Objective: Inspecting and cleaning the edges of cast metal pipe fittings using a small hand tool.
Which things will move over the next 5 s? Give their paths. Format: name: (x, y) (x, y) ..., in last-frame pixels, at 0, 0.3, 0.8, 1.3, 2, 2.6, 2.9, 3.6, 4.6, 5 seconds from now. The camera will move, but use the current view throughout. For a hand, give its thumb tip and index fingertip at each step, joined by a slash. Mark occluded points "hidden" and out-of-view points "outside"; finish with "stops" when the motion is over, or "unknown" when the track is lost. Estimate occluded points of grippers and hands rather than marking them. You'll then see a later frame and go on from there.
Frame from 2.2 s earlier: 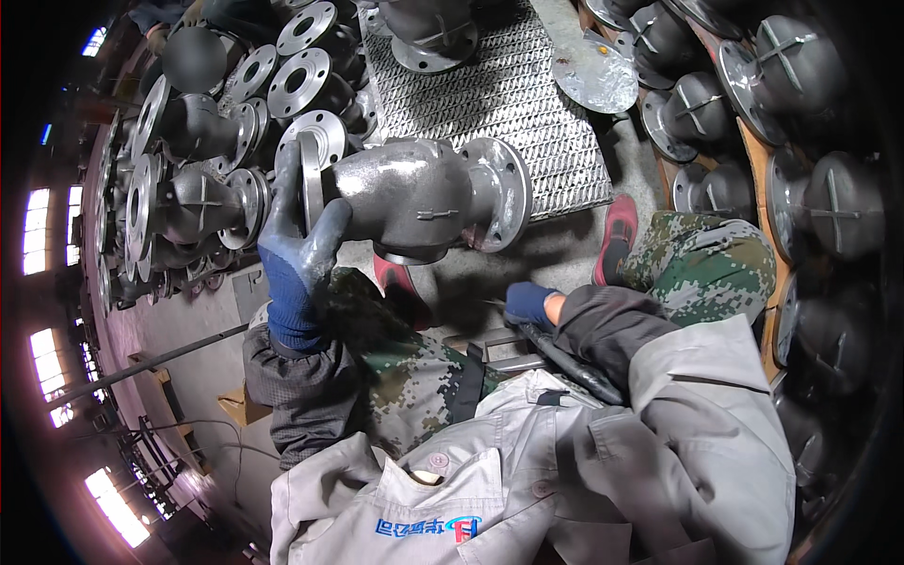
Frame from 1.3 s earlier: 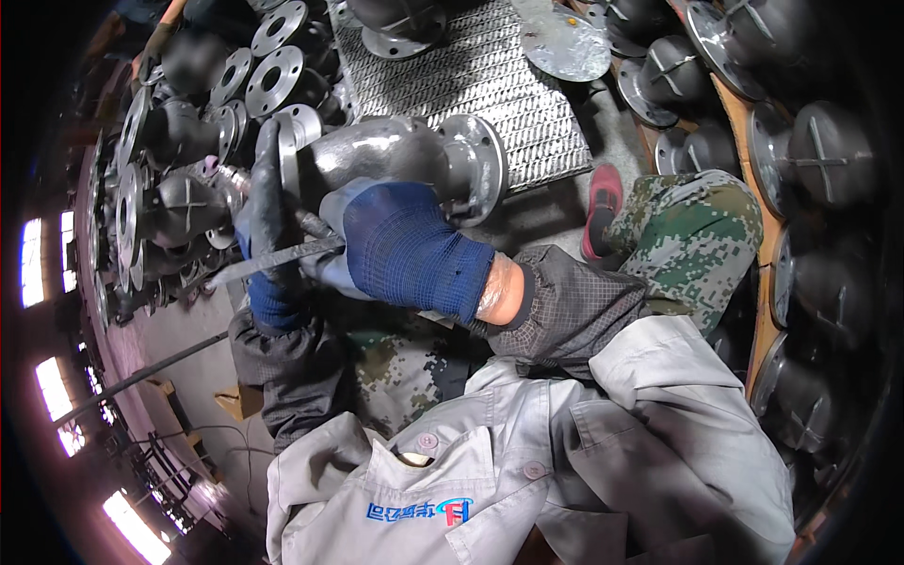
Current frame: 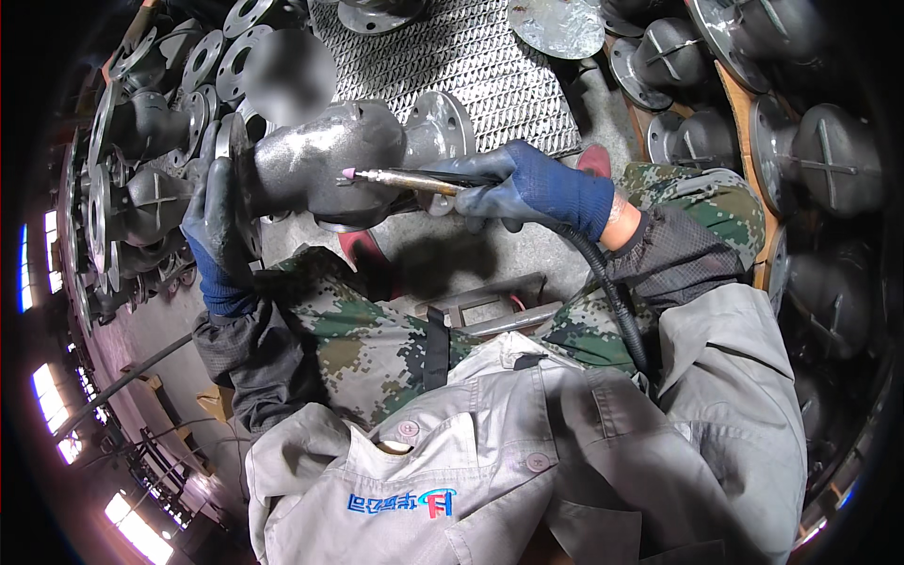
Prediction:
flanged cast metal valve body: (336, 155) (335, 156) (333, 157) (361, 129) (359, 155) (370, 152) (362, 147) (368, 156) (328, 190) (318, 193)
pneumatic die grinder with hose: (417, 181) (416, 182) (420, 181) (275, 171) (298, 212) (526, 259) stops
thin flat metal scraper blade: (452, 177) (450, 178) (452, 175) (338, 130) (286, 276) (569, 69) (566, 50) (557, 56) (281, 159) (279, 163)
left hand: (232, 189)/(222, 157) (232, 187)/(224, 156) (233, 186)/(228, 157) (174, 204)/(214, 163) (234, 192)/(245, 144) (262, 191)/(232, 137) (260, 200)/(246, 147) (269, 212)/(229, 172) (284, 207)/(243, 151) (285, 205)/(237, 149)
right hand: (471, 201)/(434, 179) (471, 202)/(431, 177) (474, 204)/(437, 179) (322, 212)/(303, 196) (364, 272)/(378, 244) (555, 72)/(555, 84) (575, 65)/(571, 59) (570, 74)/(563, 59) (365, 172)/(317, 151) (355, 175)/(298, 147)

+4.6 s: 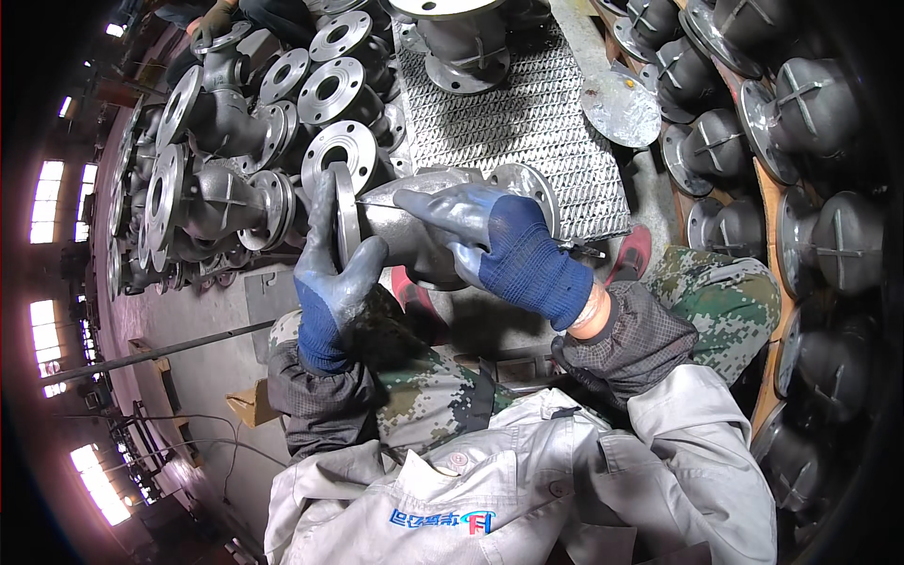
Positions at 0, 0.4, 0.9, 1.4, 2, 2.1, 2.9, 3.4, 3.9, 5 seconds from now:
flanged cast metal valve body: (417, 240) (408, 241) (415, 243) (413, 245) (434, 218) (444, 224) (480, 200) (429, 264) (479, 208) (517, 178)
thin flat metal scraper blade: (384, 203) (382, 206) (381, 211) (379, 219) hidden hidden hidden (468, 125) (553, 86) hidden
left hand: (374, 246)/(338, 183) (375, 244)/(334, 180) (374, 242)/(338, 179) (377, 245)/(337, 177) (398, 236)/(345, 166) (427, 220)/(368, 151) (425, 206)/(428, 147) (342, 230)/(380, 219) (415, 177)/(420, 156) (380, 144)/(373, 151)
right hand: (459, 232)/(420, 204) (449, 233)/(404, 197) (449, 231)/(403, 203) (440, 233)/(398, 202) (498, 157)/(464, 130) (533, 133)/(511, 108) (527, 119)/(517, 128) (450, 164)/(446, 172) (522, 123)/(507, 126) (618, 125)/(608, 113)

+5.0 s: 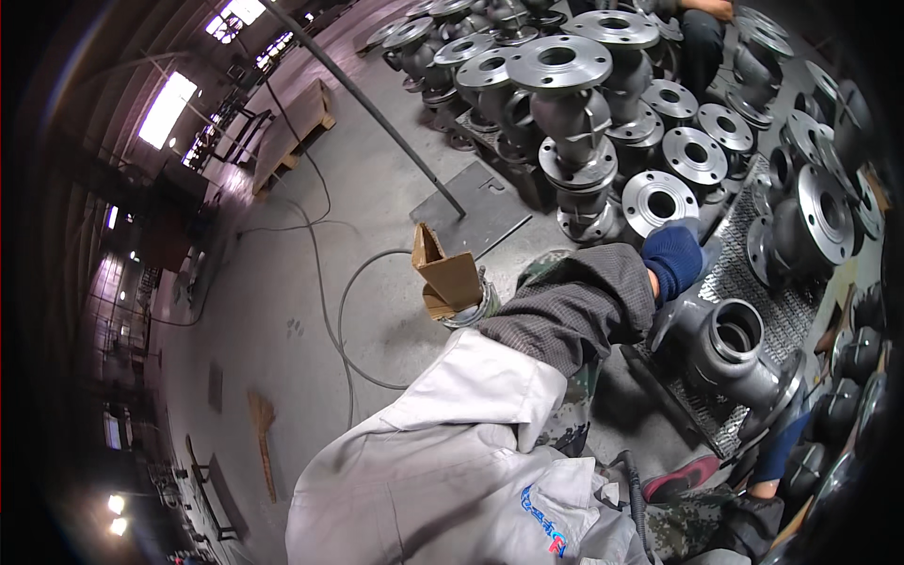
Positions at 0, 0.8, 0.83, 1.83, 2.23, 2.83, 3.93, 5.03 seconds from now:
flanged cast metal valve body: (727, 353) (703, 340) (704, 341) (682, 342) (684, 322) (704, 304) (704, 342) (702, 344)
thin flat metal scraper blade: hidden hidden hidden hidden (673, 455) (692, 438) (708, 445) (706, 388)
left hand: (708, 245)/(693, 237) (689, 263)/(690, 263) (687, 251)/(690, 257) (694, 332)/(730, 283) (674, 261)/(678, 224) (679, 236)/(696, 207) (686, 280)/(699, 252) (681, 305)/(687, 266)
right hand: (788, 388)/(791, 375) (769, 389)/(776, 373) (767, 388)/(771, 372) (699, 387)/(704, 373) (735, 379)/(721, 379) (745, 357)/(736, 357) (693, 456)/(675, 434) (681, 420)/(706, 400)

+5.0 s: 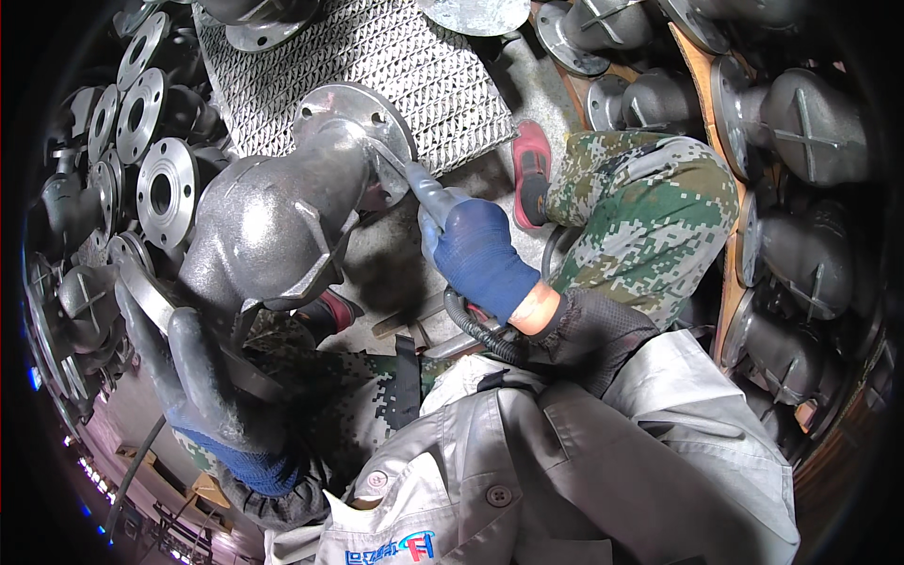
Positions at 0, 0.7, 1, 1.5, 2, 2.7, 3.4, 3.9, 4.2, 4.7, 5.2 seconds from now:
flanged cast metal valve body: (275, 226) (282, 222) (284, 219) (279, 221) (265, 226) (261, 234) (259, 234) (250, 245) (263, 240) (291, 243) (297, 192)
thin flat metal scraper blade: (395, 162) (381, 161) (393, 158) (396, 170) (388, 165) (354, 190) (352, 177) (393, 104) (391, 95) (441, 72) (456, 56)
left hand: (187, 319)/(153, 280) (219, 330)/(167, 297) (237, 330)/(172, 300) (210, 336)/(169, 304) (142, 334)/(138, 287) (145, 337)/(152, 284) (145, 343)/(148, 288) (148, 340)/(152, 300) (156, 334)/(163, 292) (153, 351)/(157, 289) (151, 336)/(126, 247)
right hand: (428, 213)/(413, 167) (419, 216)/(396, 179) (425, 205)/(406, 165) (414, 192)/(393, 162) (405, 191)/(383, 156) (399, 244)/(369, 203) (387, 220)/(360, 170) (403, 147)/(400, 116) (404, 147)/(395, 120) (442, 110)/(427, 93) (446, 78)/(441, 59)

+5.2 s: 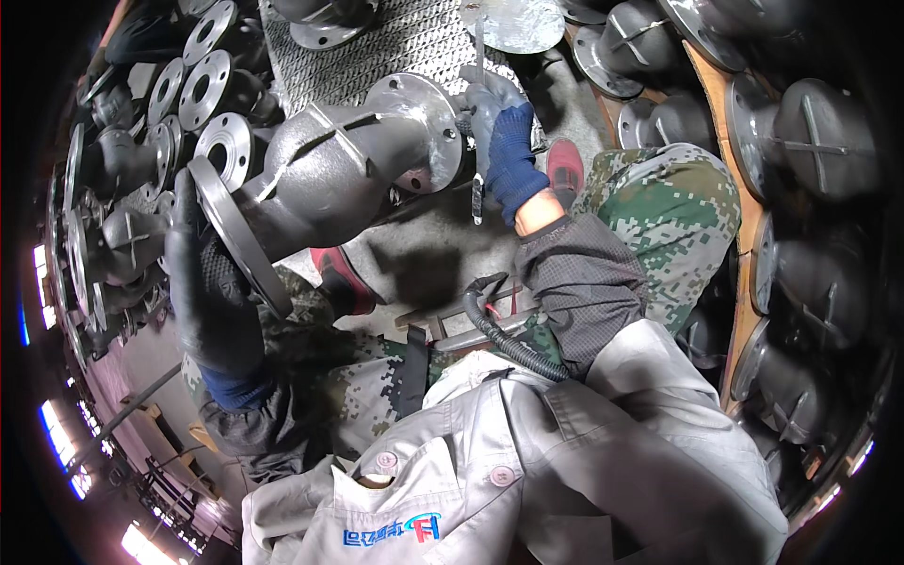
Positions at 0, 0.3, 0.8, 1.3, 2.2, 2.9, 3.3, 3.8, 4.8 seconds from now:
flanged cast metal valve body: (328, 172) (316, 171) (321, 196) (331, 200) stops
thin flat metal scraper blade: (479, 71) (464, 65) (475, 93) (453, 149) (431, 150) (430, 138) (432, 138) (433, 143) (430, 134)
left hand: (184, 262)/(177, 192) (262, 257)/(185, 195) (288, 324)/(202, 280) (309, 319)/(208, 262) (315, 318)/(206, 256) (314, 314)/(201, 256) (314, 307)/(196, 256) (311, 316)/(201, 255) (317, 320)/(206, 260)
right hand: (469, 90)/(466, 73) (455, 94)/(452, 75) (470, 135)/(468, 114) (487, 200)/(466, 148) (475, 212)/(447, 162) (469, 186)/(447, 151) (471, 187)/(449, 153) (464, 194)/(447, 155) (455, 172)/(449, 143)

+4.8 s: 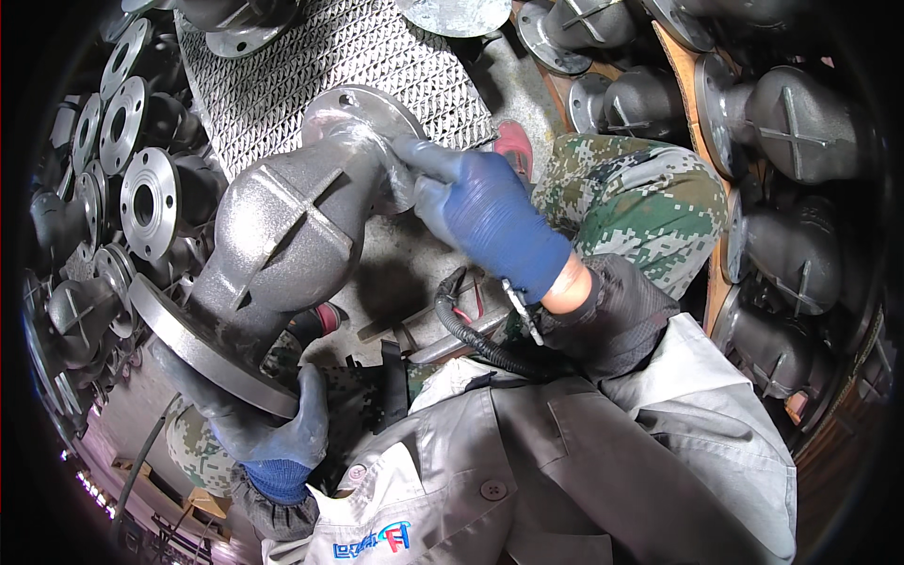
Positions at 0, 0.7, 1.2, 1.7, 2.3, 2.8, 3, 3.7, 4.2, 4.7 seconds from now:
flanged cast metal valve body: (287, 233) (287, 233) (285, 233) (287, 229) (284, 229) (266, 218) (260, 205) (260, 274) (266, 260) (270, 256)
thin flat metal scraper blade: (384, 140) (386, 139) (378, 136) (391, 152) (390, 158) (455, 89) (439, 79) (400, 83) (417, 66) (422, 73)
left hand: (295, 377)/(160, 349) (294, 375)/(156, 345) (293, 375)/(152, 344) (288, 372)/(147, 340) (290, 371)/(149, 341) (232, 333)/(129, 267) (179, 288)/(137, 226) (146, 384)/(144, 328) (139, 364)/(131, 306) (137, 348)/(140, 296)
right hand: (418, 182)/(407, 148) (417, 174)/(391, 157) (416, 177)/(390, 158) (426, 194)/(404, 158) (424, 201)/(405, 165) (451, 124)/(446, 102) (436, 125)/(430, 102) (410, 132)/(394, 113) (412, 113)/(391, 93) (414, 119)/(397, 102)

